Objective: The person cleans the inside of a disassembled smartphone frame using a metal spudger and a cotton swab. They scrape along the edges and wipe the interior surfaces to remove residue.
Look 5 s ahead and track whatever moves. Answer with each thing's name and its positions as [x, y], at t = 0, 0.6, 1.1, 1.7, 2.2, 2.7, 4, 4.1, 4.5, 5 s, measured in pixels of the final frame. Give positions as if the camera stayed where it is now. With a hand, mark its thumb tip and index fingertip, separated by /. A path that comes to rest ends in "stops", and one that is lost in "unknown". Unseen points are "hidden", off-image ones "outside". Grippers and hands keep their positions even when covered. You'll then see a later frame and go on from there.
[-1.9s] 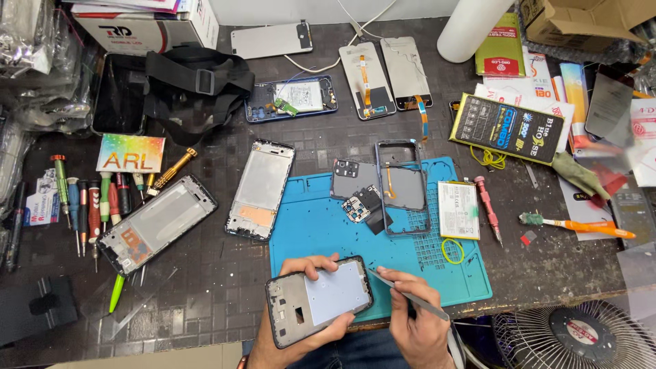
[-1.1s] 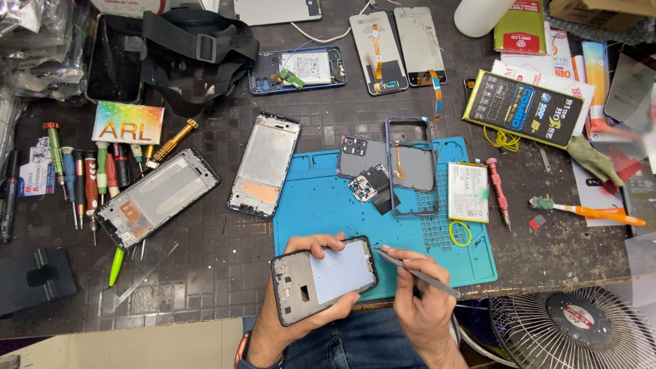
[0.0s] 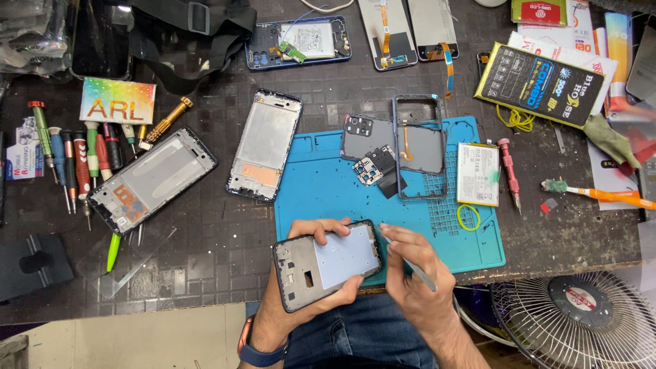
phone frame with pale blue panel: [328, 264] [326, 261] [319, 245] [330, 229] [326, 214] [325, 211] [318, 209] [317, 207] [320, 209] [323, 211]
metal tweezers (spudger): [408, 261] [411, 249] [443, 236] [451, 239] [414, 267] [404, 277] [377, 234] [374, 236] [367, 225] [369, 228]
left hand: [360, 283]/[328, 242] [355, 277]/[326, 237] [329, 251]/[318, 203] [332, 204]/[323, 193] [326, 188]/[315, 175] [326, 186]/[315, 174] [320, 186]/[313, 174] [319, 187]/[312, 174] [322, 191]/[313, 178] [328, 197]/[314, 187]
right hand: [391, 250]/[400, 248] [388, 239]/[397, 236] [419, 232]/[432, 225] [425, 236]/[439, 227] [393, 260]/[403, 256] [385, 263]/[395, 262] [368, 252]/[380, 238] [362, 244]/[374, 237] [366, 236]/[377, 241] [369, 235]/[379, 232]

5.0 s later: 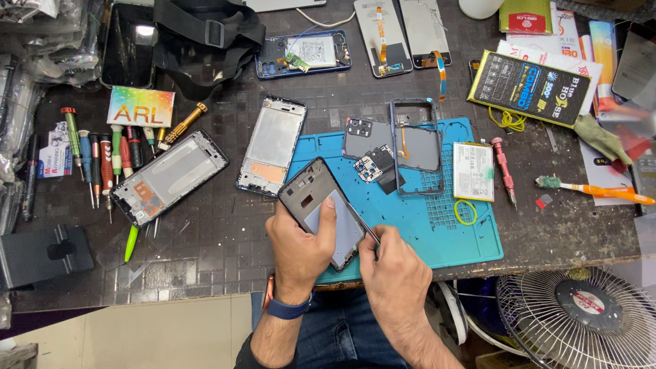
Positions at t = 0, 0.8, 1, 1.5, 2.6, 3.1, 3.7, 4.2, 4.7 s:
phone frame with pale blue panel: [324, 212] [323, 213] [322, 214] [323, 216] [326, 216] [331, 223] [334, 221] stops
metal tweezers (spudger): [369, 232] [371, 233] [371, 233] [378, 226] [402, 237] [432, 248] [423, 251] [419, 253] [404, 253]
right hand: [368, 238]/[378, 236] [365, 237]/[378, 234] [364, 237]/[378, 233] [372, 233]/[383, 229] [395, 240]/[393, 248] [410, 251]/[408, 232] [396, 253]/[401, 245] [394, 252]/[397, 244] [387, 253]/[386, 247]

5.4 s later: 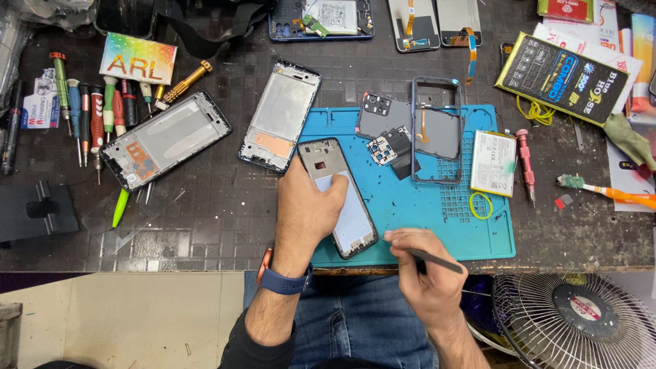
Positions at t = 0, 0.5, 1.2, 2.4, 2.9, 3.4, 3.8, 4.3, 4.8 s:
phone frame with pale blue panel: [338, 198] [338, 197] [338, 201] [339, 201] [339, 197] [340, 197] [341, 197] [340, 199] [339, 176]
metal tweezers (spudger): [424, 256] [430, 281] [398, 291] [408, 294] [399, 281] [397, 282] [399, 279] [392, 268] [455, 262]
right hand: [395, 243]/[396, 240] [402, 257]/[408, 253] [381, 258]/[387, 257] [386, 253]/[395, 260] [381, 249]/[388, 260] [382, 246]/[388, 261] [381, 242]/[384, 255] [377, 235]/[381, 243] [425, 247]/[436, 242]

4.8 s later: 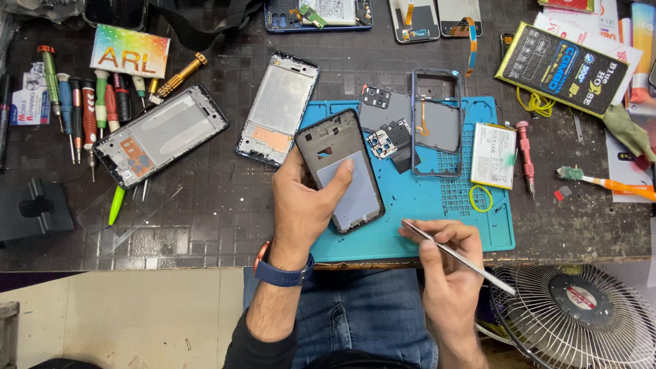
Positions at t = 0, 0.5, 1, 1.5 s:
metal tweezers (spudger): [457, 256] [445, 203] [442, 210] [436, 215]
right hand: [426, 241]/[438, 236] [416, 205]/[419, 204] [408, 205]/[415, 209] [403, 214]/[407, 216]

